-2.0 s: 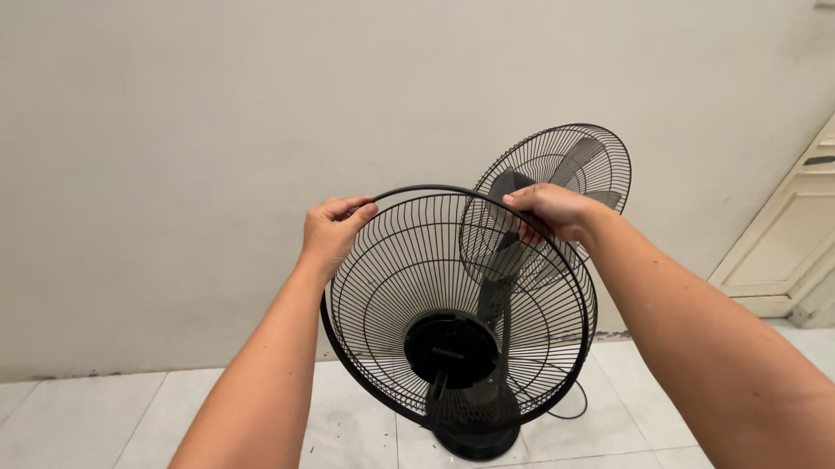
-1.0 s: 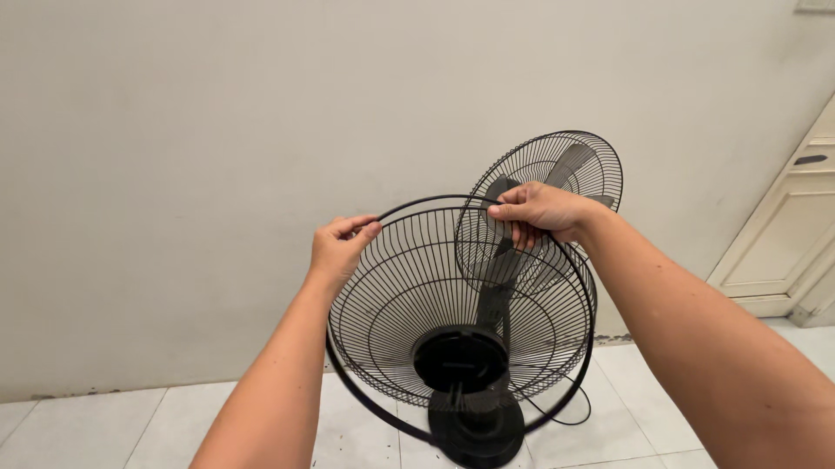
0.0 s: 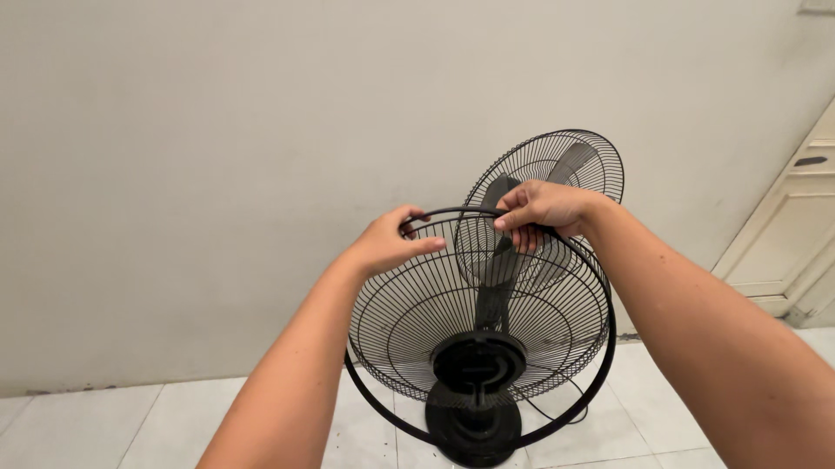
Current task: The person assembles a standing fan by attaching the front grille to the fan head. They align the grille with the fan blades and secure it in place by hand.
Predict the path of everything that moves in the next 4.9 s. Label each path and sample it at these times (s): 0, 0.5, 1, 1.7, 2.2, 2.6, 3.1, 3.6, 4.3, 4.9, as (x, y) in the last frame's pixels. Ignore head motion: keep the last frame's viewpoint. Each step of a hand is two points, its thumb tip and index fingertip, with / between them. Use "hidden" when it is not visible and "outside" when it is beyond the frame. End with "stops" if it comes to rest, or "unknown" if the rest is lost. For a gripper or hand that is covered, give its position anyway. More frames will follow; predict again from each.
black wire front fan grille with rim ring: (478, 361) (472, 350) (483, 348) (485, 324) (472, 276) (478, 250) (495, 234) (504, 228) (506, 188) (513, 180)
left hand: (440, 239)/(423, 225) (463, 204)/(441, 214) (449, 266)/(428, 230) (363, 232)/(369, 235) (333, 243)/(347, 247) (336, 240)/(348, 248) (351, 254)/(362, 254) (350, 255)/(357, 235) (370, 251)/(374, 235) (379, 253)/(381, 235)
right hand: (498, 225)/(506, 228) (500, 222)/(503, 222) (509, 220)/(510, 217) (541, 174)/(544, 176) (592, 138)/(601, 145) (618, 136)/(625, 146) (641, 162)/(648, 175) (646, 170)/(654, 183) (659, 176)/(666, 191) (658, 204)/(655, 212)

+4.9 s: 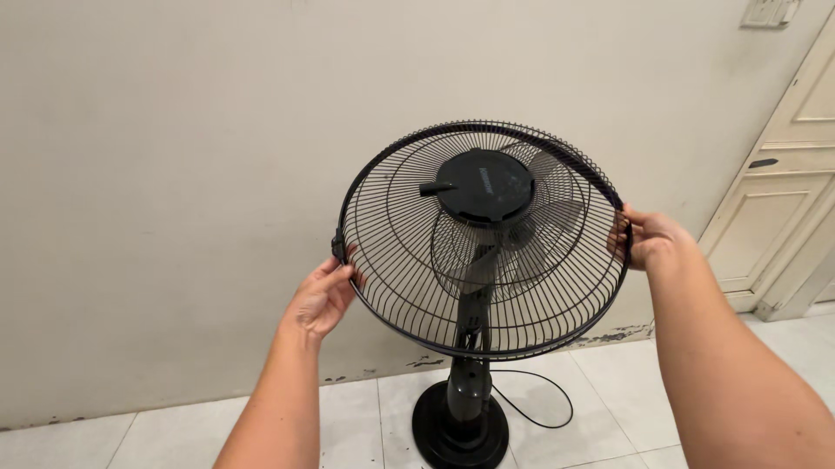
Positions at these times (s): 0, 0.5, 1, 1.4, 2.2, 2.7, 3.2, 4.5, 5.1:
black wire front fan grille with rim ring: (484, 186) (483, 172) (476, 167) (463, 173) (455, 155) (404, 172) (347, 217) (308, 328) (290, 343)
left hand: (352, 266)/(353, 247) (347, 255)/(346, 232) (367, 282)/(356, 240) (382, 294)/(361, 250) (377, 274)/(357, 239) (334, 303)/(318, 265) (271, 321)/(273, 319) (193, 355)/(199, 343) (234, 310)/(238, 297)
right hand: (624, 205)/(621, 213) (621, 208)/(610, 209) (621, 197)/(612, 203) (608, 191)/(604, 195) (605, 177)/(599, 176) (555, 173)/(546, 173) (456, 172)/(446, 165) (332, 230)/(336, 226) (307, 254)/(311, 249)

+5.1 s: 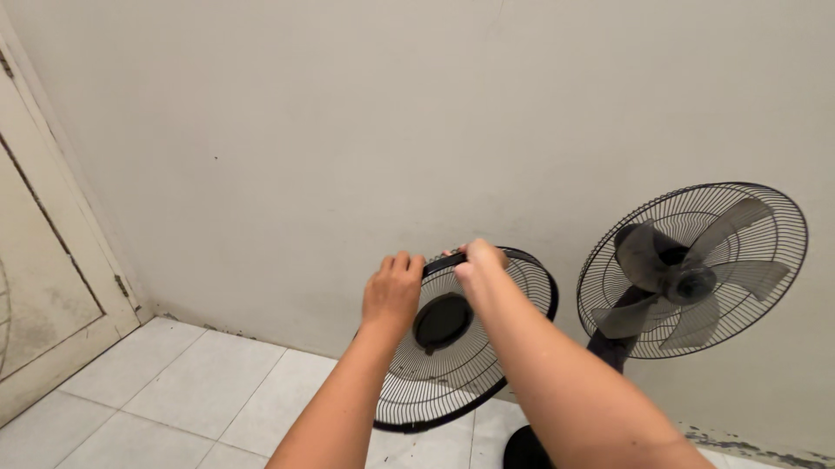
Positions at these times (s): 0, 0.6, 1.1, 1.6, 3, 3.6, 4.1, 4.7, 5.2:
black wire front fan grille with rim ring: (442, 322) (413, 338) (408, 359) (417, 351) (453, 344) (449, 302) (444, 300) (450, 288) (449, 274)
left hand: (410, 279)/(416, 268) (381, 257)/(385, 256) (396, 265)/(393, 263) (398, 258)/(397, 256) (399, 247)/(395, 241) (350, 224)/(357, 222) (335, 226)/(343, 224) (336, 213)/(343, 216) (299, 195)/(317, 205)
right hand: (468, 247)/(471, 244) (460, 252)/(479, 246) (463, 265)/(458, 258) (474, 263)/(468, 252) (501, 226)/(493, 220) (533, 236)/(517, 204) (544, 213)/(523, 211) (559, 206)/(541, 202) (570, 205)/(551, 200)

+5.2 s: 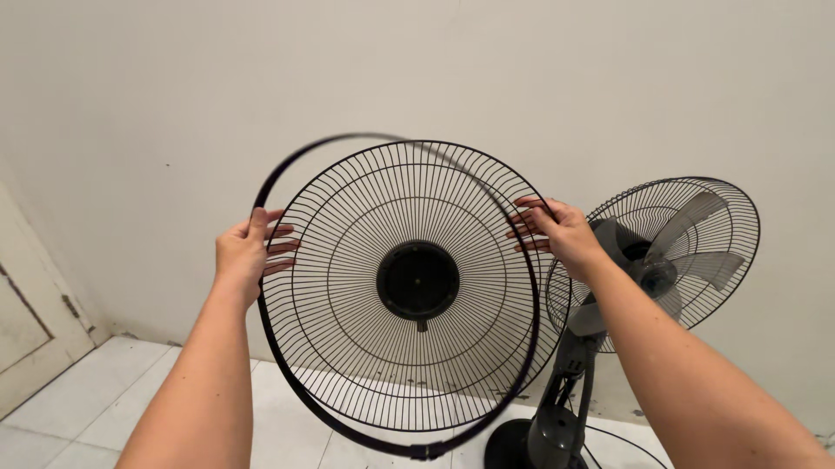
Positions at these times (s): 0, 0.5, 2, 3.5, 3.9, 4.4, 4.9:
black wire front fan grille with rim ring: (417, 280) (424, 276) (408, 328) (445, 293) (458, 292) (466, 276) (463, 246)
left hand: (262, 206)/(283, 216) (298, 194)/(309, 218) (285, 245)/(296, 265) (328, 206)/(337, 207) (345, 206)/(349, 208) (332, 252)/(340, 250) (331, 256)/(338, 258)
right hand: (532, 207)/(516, 204) (545, 206)/(525, 205) (513, 243)/(498, 233) (552, 203)/(555, 202) (569, 200)/(576, 200) (592, 195)/(594, 196) (600, 188)/(603, 189)

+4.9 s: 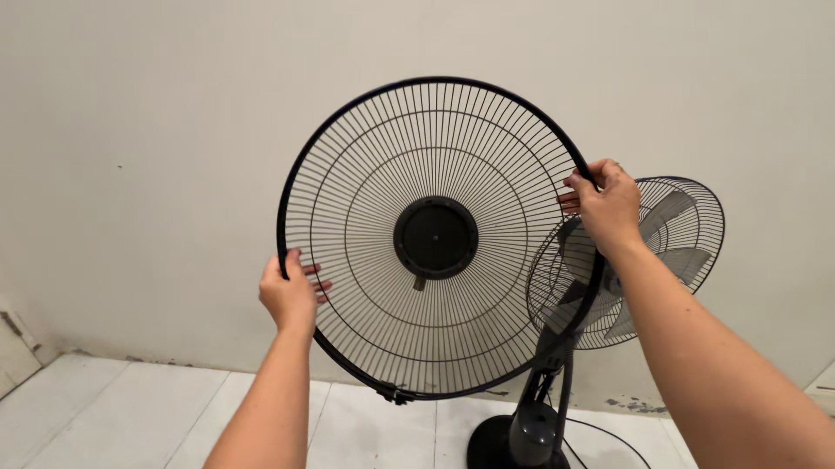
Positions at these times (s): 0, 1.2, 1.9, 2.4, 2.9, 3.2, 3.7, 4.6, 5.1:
black wire front fan grille with rim ring: (436, 237) (437, 206) (414, 207) (394, 197) (392, 150) (396, 142) (397, 146) (443, 158) (490, 169)
left hand: (294, 251)/(302, 253) (305, 262)/(318, 256) (280, 271)/(295, 269) (274, 282)/(289, 280) (275, 246)/(293, 242) (284, 245)/(302, 242) (293, 247)/(310, 244) (335, 259)/(346, 249) (426, 291)/(411, 276)
right hand: (574, 175)/(576, 175) (588, 167)/(594, 170) (560, 202)/(554, 189) (528, 211)/(522, 199) (523, 192)/(517, 184) (504, 208)/(512, 190) (498, 217)/(513, 202) (582, 218)/(583, 209) (660, 232)/(666, 225)

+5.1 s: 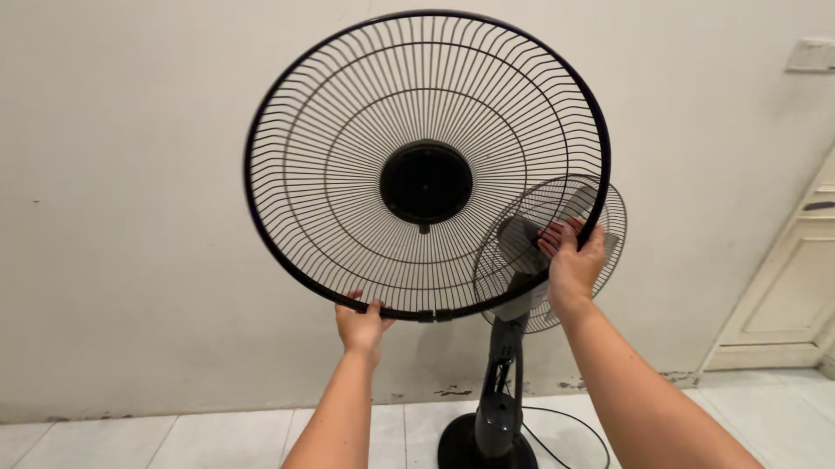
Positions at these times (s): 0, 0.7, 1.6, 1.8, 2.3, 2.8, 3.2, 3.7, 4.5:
black wire front fan grille with rim ring: (425, 184) (459, 164) (459, 169) (457, 168) (466, 169) (483, 168) (469, 163) (452, 173) (477, 180)
left hand: (377, 303)/(360, 291) (390, 271)/(376, 280) (426, 290)/(420, 297) (422, 284)/(414, 289) (453, 301)/(440, 293) (468, 295)/(455, 290) (479, 289)/(463, 286) (470, 294)/(455, 295) (462, 299)/(450, 297)
right hand: (568, 226)/(571, 220) (611, 206)/(590, 216) (607, 218)/(590, 227) (605, 222)/(586, 230) (608, 227)/(593, 232) (616, 223)/(630, 236) (579, 252)/(594, 249) (586, 227)/(601, 232) (622, 203)/(631, 201)

